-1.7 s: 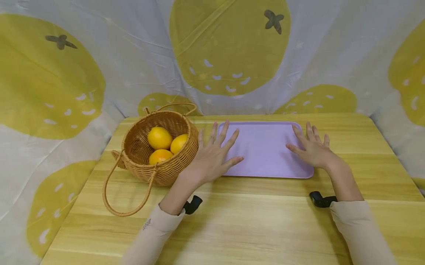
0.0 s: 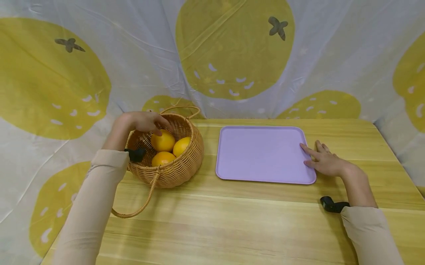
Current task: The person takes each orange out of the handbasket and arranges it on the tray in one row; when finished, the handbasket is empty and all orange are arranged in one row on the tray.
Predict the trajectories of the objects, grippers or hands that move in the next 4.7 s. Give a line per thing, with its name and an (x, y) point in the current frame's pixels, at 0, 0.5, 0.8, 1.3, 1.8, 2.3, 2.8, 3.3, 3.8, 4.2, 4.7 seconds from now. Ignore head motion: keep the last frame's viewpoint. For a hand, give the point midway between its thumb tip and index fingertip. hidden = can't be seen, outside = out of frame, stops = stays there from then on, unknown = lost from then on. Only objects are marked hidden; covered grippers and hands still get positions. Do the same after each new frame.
orange: (163, 141) (167, 139) (169, 138) (165, 140) (168, 141) (169, 141) (169, 141) (170, 141) (170, 142) (171, 139) (167, 136)
left hand: (163, 134) (164, 135) (164, 131) (163, 133) (169, 137) (169, 135) (171, 136) (172, 137) (173, 139) (175, 137) (170, 131)

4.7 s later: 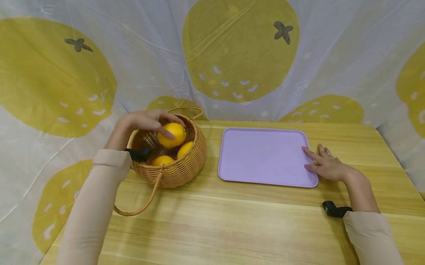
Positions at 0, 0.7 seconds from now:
orange: (172, 135) (199, 114)
left hand: (174, 131) (200, 107)

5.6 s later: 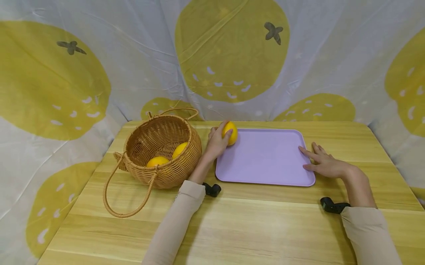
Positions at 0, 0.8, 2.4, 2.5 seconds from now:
left hand: (227, 124) (226, 125) (198, 103) (192, 107)

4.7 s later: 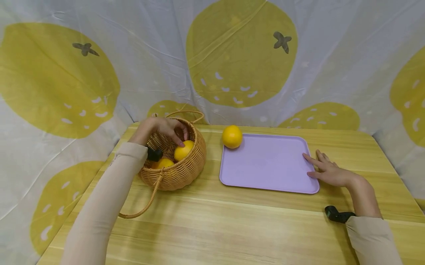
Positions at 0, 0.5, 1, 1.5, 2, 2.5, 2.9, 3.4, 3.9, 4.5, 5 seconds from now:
orange: (184, 151) (182, 150) (181, 150) (179, 148) (177, 147) (174, 147) (172, 146) (174, 147) (173, 147) stops
left hand: (180, 143) (179, 140) (179, 141) (178, 141) (177, 141) (175, 143) (176, 143) (174, 142) stops

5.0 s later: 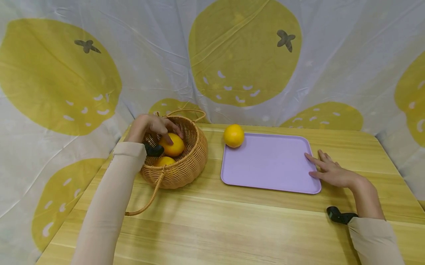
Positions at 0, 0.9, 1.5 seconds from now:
orange: (172, 145) (173, 142) (175, 121)
left hand: (173, 141) (174, 139) (174, 119)

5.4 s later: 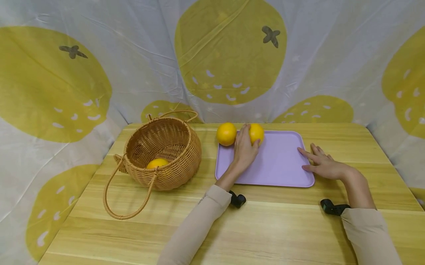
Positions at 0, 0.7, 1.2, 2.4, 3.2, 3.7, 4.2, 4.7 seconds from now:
left hand: (251, 132) (249, 130) (249, 129) (246, 128) (249, 127) (247, 129) (202, 134) (165, 133)

